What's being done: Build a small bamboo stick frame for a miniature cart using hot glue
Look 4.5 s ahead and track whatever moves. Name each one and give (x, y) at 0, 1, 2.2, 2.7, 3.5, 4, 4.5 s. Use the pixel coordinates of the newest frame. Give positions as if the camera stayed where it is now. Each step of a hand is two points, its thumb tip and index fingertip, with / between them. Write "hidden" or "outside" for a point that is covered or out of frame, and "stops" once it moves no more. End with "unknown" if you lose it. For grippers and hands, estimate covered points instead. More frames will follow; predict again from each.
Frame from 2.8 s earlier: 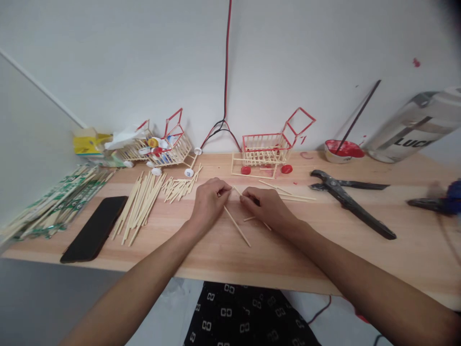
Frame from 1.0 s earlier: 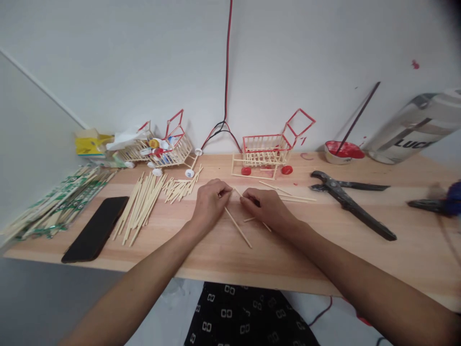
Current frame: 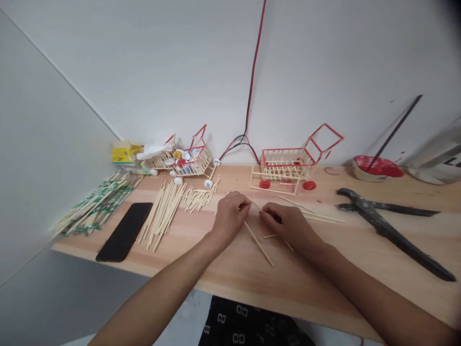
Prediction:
ladder-shaped bamboo stick frame: (256, 240) (260, 229) (260, 231) (259, 234) stops
left hand: (248, 206)/(253, 208) (256, 197)/(259, 195) (252, 200)/(256, 201) stops
right hand: (264, 214)/(267, 223) (269, 205)/(272, 213) (268, 207)/(271, 215) (267, 209)/(271, 218) stops

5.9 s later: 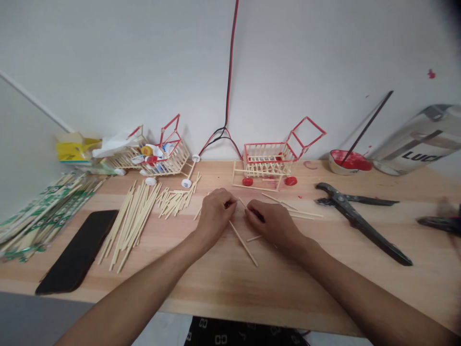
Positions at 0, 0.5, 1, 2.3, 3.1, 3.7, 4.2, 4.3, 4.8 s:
left hand: (233, 204)/(237, 205) (233, 203)/(237, 206) (233, 203)/(237, 206) (233, 203)/(238, 206) (233, 203)/(237, 206) (233, 195)/(238, 199) (226, 191)/(231, 196) (229, 193)/(232, 199) (234, 208)/(239, 197)

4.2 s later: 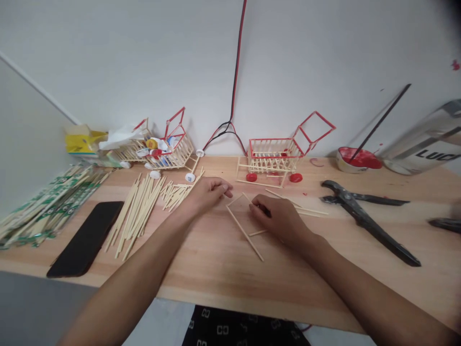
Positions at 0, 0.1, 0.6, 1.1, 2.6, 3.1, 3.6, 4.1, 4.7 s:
ladder-shaped bamboo stick frame: (244, 232) (245, 233) (247, 228) (246, 221) (235, 226) (237, 228) (235, 230) (234, 230) (238, 227)
left hand: (229, 186)/(234, 191) (232, 187)/(235, 194) (238, 202)/(242, 191) (241, 199)/(242, 188) (240, 191)/(248, 186) (240, 191)/(246, 191) (240, 192)/(246, 193) (240, 192)/(245, 194) (240, 196)/(242, 178)
right hand: (254, 207)/(258, 213) (254, 207)/(258, 213) (258, 203)/(260, 209) (261, 200)/(263, 206) (251, 205)/(256, 212) (250, 206)/(255, 213) (249, 207)/(256, 215) (249, 208)/(258, 217) (252, 204)/(258, 213)

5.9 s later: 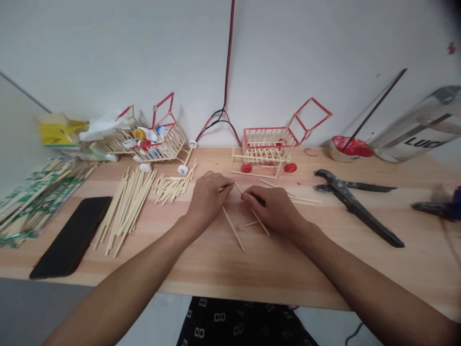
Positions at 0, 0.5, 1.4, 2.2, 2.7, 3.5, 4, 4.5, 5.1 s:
single bamboo stick: hidden hidden hidden (199, 192) (194, 198) (260, 211) (284, 239) (296, 234) (296, 236)
left hand: (231, 186)/(237, 185) (225, 187)/(230, 185) (211, 176)/(216, 173) (199, 166)/(205, 164) (196, 189)/(194, 194) (260, 212)/(255, 213) (284, 224)/(276, 223) (236, 196)/(244, 192) (244, 195)/(251, 196)
right hand: (246, 196)/(248, 205) (255, 189)/(254, 195) (289, 172)/(286, 174) (340, 184)/(330, 182) (295, 191)/(289, 194) (274, 206)/(264, 203) (298, 213)/(288, 217) (292, 212)/(299, 227) (291, 211)/(293, 218)

